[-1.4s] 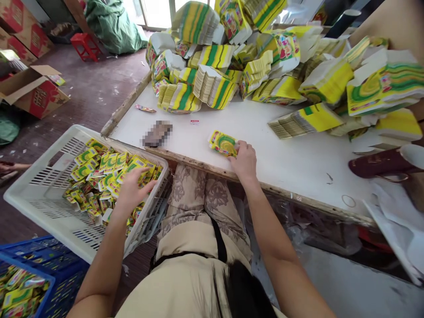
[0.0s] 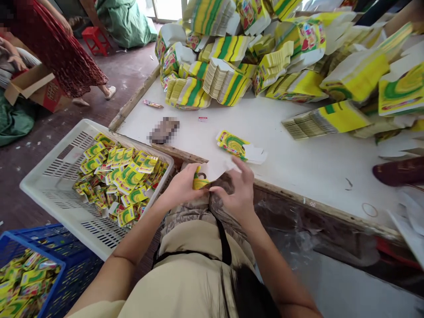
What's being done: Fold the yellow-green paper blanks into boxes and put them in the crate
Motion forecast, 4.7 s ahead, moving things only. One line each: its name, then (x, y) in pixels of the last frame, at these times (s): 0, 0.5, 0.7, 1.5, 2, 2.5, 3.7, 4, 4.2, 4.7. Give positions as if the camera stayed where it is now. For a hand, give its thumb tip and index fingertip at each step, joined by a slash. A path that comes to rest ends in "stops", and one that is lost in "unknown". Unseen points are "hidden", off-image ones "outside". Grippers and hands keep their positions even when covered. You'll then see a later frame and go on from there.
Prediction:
yellow-green paper box: (205, 175) (206, 178) (208, 184) (202, 179) (194, 174) hidden hidden hidden hidden hidden
yellow-green paper box: (238, 147) (238, 147) (238, 147) (238, 147) (238, 147) (235, 141) (207, 167) (211, 168) (209, 170) (206, 174)
left hand: (208, 189)/(206, 168) (208, 189)/(205, 168) (209, 193)/(208, 174) (201, 188)/(200, 172) (190, 185)/(187, 168) (167, 178)/(163, 167) (206, 172)/(205, 157) (207, 169)/(208, 160) (202, 166)/(205, 159) (199, 162)/(202, 164)
right hand: (212, 184)/(217, 167) (219, 172)/(211, 173) (208, 174)/(207, 167) (210, 184)/(203, 177) (208, 181)/(207, 165) (242, 154)/(244, 142) (209, 184)/(212, 170) (216, 181)/(217, 175) (215, 183)/(215, 176) (211, 183)/(211, 185)

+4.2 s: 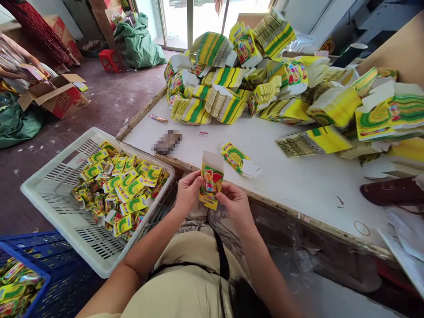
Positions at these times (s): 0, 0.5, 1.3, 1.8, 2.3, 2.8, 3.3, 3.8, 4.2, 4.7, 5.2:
yellow-green paper box: (211, 180) (208, 183) (222, 192) (217, 192) (216, 187) (214, 187) (147, 166) stops
yellow-green paper box: (238, 160) (238, 160) (238, 160) (238, 160) (238, 160) (238, 160) (236, 155) (230, 158) (198, 174) (197, 176) (203, 175)
left hand: (203, 177)/(206, 171) (201, 173)/(203, 176) (217, 207)/(221, 180) (213, 207)/(215, 182) (208, 199)/(209, 182) (207, 199)/(209, 182) (152, 179)/(139, 163) (214, 198)/(213, 182) (194, 168)/(204, 168) (198, 170)/(200, 169) (197, 171)/(205, 171)
right hand: (214, 193)/(215, 187) (211, 194)/(211, 196) (225, 190)/(217, 178) (212, 201)/(212, 181) (219, 195)/(215, 183) (214, 197)/(211, 185) (238, 166)/(244, 161) (238, 166)/(242, 168) (205, 197)/(208, 190) (201, 196)/(210, 183) (210, 190)/(207, 188)

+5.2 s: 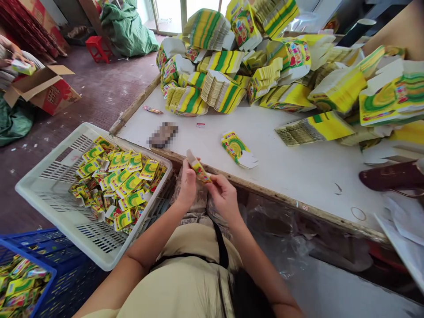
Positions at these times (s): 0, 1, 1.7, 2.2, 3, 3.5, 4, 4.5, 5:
yellow-green paper box: (198, 168) (218, 185) (214, 182) (209, 182) hidden hidden hidden hidden hidden
yellow-green paper box: (238, 149) (238, 149) (238, 149) (238, 149) (233, 145) (225, 150) (190, 171) (205, 173) (206, 172)
left hand: (193, 164)/(202, 164) (213, 201)/(218, 174) (207, 192)/(207, 175) (209, 193)/(208, 175) (170, 182)/(166, 170) (214, 188)/(210, 167) (188, 165)/(193, 165) (206, 172)/(202, 169) (189, 174)/(204, 174)
right hand: (208, 183)/(204, 180) (225, 182)/(231, 163) (217, 185)/(222, 164) (212, 194)/(206, 184) (236, 158)/(241, 153) (226, 164)/(231, 160) (195, 194)/(203, 180) (206, 182)/(210, 187) (209, 182)/(207, 183)

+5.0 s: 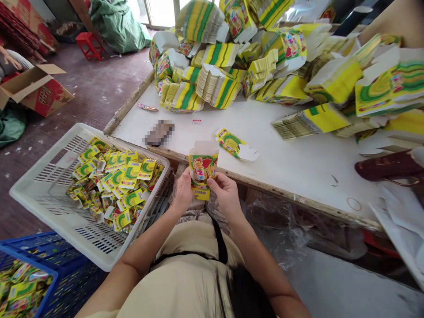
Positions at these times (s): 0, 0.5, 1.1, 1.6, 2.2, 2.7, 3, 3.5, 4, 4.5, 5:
yellow-green paper box: (203, 170) (200, 174) (203, 170) (213, 174) (207, 178) (210, 184) (211, 188) (206, 181) (208, 180) (207, 180) (139, 174)
left hand: (186, 172)/(202, 172) (191, 166)/(196, 175) (169, 160)/(193, 157) (210, 192)/(209, 177) (214, 199)/(204, 172) (208, 199)/(208, 172) (207, 199)/(211, 178) (206, 196)/(208, 171) (203, 191)/(203, 175) (204, 191)/(205, 174) (146, 183)/(136, 166)
right hand: (207, 179)/(205, 180) (202, 182)/(200, 184) (220, 181)/(212, 178) (220, 184)/(209, 183) (211, 181)/(213, 178) (208, 185)/(205, 177) (214, 180)/(213, 174) (206, 190)/(205, 175) (213, 186)/(206, 179) (212, 188)/(209, 175) (235, 153)/(240, 148)

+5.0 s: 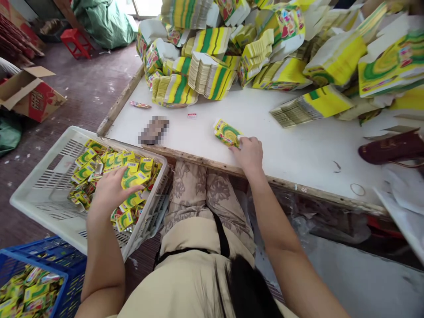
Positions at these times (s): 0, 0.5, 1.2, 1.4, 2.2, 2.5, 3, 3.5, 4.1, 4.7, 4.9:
yellow-green paper box: (229, 134) (227, 135) (179, 168) (181, 170) (198, 174) (210, 173) (209, 181) (202, 179) (204, 175) hidden hidden
left hand: (144, 183)/(132, 167) (200, 190)/(200, 175) (167, 162)/(185, 156) (177, 159)/(183, 160) (209, 195)/(198, 153) (209, 188)/(206, 163) (207, 194)/(210, 176) (201, 188)/(200, 171) (205, 187)/(204, 169) (147, 184)/(138, 169) (145, 179)/(136, 166)
right hand: (233, 145)/(238, 140) (233, 148)/(240, 141) (189, 190)/(197, 180) (188, 190)/(194, 172) (212, 182)/(201, 183) (221, 173)/(222, 151) (205, 184)/(206, 158) (205, 185)/(200, 164) (206, 187)/(200, 180) (235, 146)/(238, 140) (237, 146)/(241, 140)

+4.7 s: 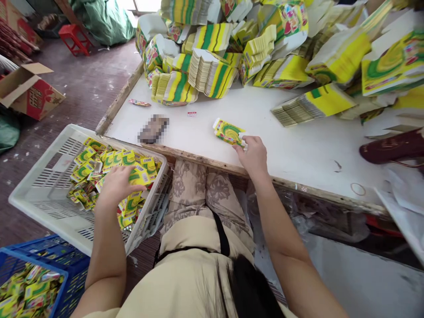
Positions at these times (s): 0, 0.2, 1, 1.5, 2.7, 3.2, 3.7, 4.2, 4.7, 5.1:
yellow-green paper box: (230, 133) (232, 134) (182, 164) (198, 166) (197, 168) (203, 167) (203, 169) (209, 177) (209, 178) (208, 181)
left hand: (146, 183)/(137, 169) (144, 178)/(135, 165) (175, 155)/(193, 152) (203, 173)/(198, 166) (190, 165)/(197, 164) (166, 163)/(177, 146) (211, 186)/(202, 166) (213, 193)/(209, 165) (213, 193)/(210, 163) (211, 193)/(212, 169)
right hand: (235, 145)/(238, 139) (236, 145)/(240, 139) (195, 186)/(199, 179) (210, 170)/(208, 177) (208, 174)/(210, 175) (220, 172)/(218, 173) (214, 179)/(218, 160) (221, 172)/(205, 161) (227, 173)/(206, 162) (212, 174)/(205, 160)

